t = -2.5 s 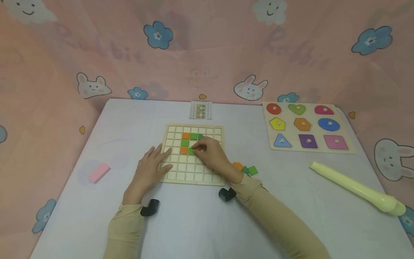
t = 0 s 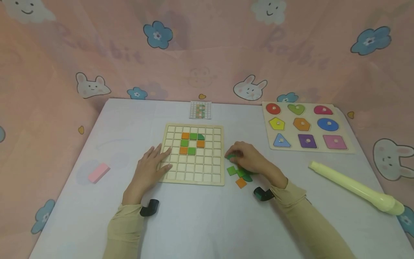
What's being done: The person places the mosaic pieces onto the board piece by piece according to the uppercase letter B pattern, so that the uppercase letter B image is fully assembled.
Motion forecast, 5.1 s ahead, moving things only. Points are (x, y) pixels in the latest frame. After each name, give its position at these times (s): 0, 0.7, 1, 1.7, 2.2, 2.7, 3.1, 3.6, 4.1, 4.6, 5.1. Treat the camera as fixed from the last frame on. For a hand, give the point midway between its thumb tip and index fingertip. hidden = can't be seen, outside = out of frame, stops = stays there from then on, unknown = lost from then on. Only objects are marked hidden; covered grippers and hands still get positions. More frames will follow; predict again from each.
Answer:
dark green quarter-circle tile: (231, 157) (207, 153) (200, 152) stops
light green square tile: (232, 170) (232, 170) (232, 170) (232, 170) (232, 170) (232, 170) (232, 173) (232, 161) (209, 157) (188, 157) (182, 159)
right hand: (234, 158) (213, 152) (206, 150) (206, 150) (210, 153) (233, 160) (237, 171) (235, 161) (212, 157) (195, 156) (190, 157)

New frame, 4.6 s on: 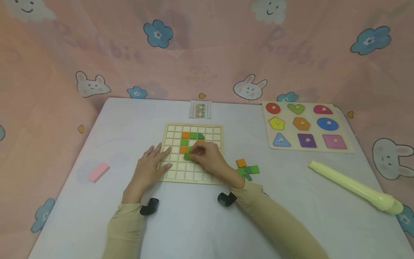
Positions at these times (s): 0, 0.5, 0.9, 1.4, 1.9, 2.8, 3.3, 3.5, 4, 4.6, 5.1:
orange square tile: (241, 163) (241, 163) (241, 163) (241, 163) (241, 162) (241, 160) (220, 152) (210, 155) (194, 158) stops
right hand: (195, 155) (190, 157) (190, 157) (193, 158) (210, 159) (244, 160) (225, 151) (216, 153) (200, 157) stops

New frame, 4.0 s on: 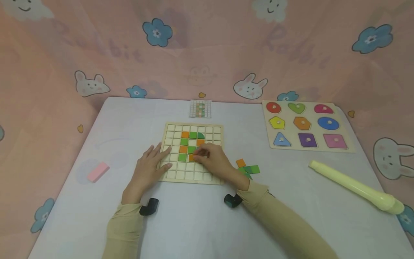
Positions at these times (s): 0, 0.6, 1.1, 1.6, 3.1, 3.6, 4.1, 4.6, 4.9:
dark green quarter-circle tile: (248, 169) (248, 169) (248, 169) hidden (246, 161) (233, 156) (208, 158) (199, 158) (198, 158)
right hand: (200, 157) (198, 157) (197, 158) (213, 157) (250, 163) (236, 156) (215, 157) (206, 158) (206, 160)

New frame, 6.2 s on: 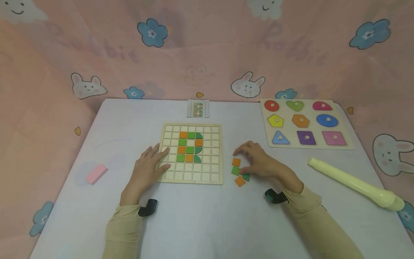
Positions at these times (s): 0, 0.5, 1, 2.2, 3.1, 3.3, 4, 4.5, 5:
orange square tile: (236, 162) (237, 162) (222, 155) (180, 166) stops
orange square tile: (240, 181) (240, 181) (240, 181) (240, 181) (240, 181) (240, 181) (240, 181) (236, 175) (235, 174)
right hand: (241, 164) (243, 161) (227, 155) (186, 164) (214, 167) (224, 167) (242, 174) (240, 172) (238, 170)

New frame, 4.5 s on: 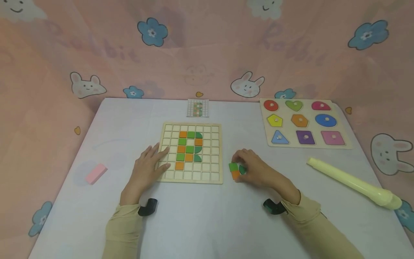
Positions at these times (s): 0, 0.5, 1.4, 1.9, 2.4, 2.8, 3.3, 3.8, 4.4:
light green square tile: (234, 167) (233, 165) (233, 166) (238, 157) (214, 161) (200, 166) stops
right hand: (239, 171) (238, 169) (237, 169) (243, 157) (221, 160) (207, 165) (208, 164) (231, 167) (249, 169)

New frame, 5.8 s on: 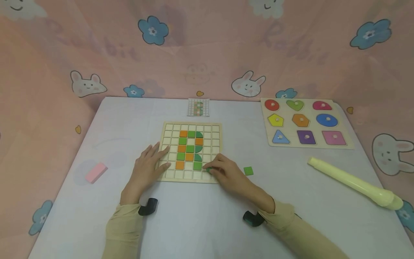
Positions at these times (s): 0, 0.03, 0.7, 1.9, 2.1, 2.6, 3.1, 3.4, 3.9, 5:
dark green quarter-circle tile: (210, 170) (209, 170) (196, 174) stops
orange square tile: (231, 169) (231, 169) (231, 169) (231, 169) (231, 169) (228, 168) (229, 165) (215, 165) (192, 174) (188, 175)
light green square tile: (248, 171) (248, 171) (248, 171) (244, 172) (239, 171) (236, 170) stops
right hand: (213, 169) (212, 170) (202, 174) (246, 172) (245, 172) (240, 171) (236, 166) (222, 167) (200, 175) (202, 174)

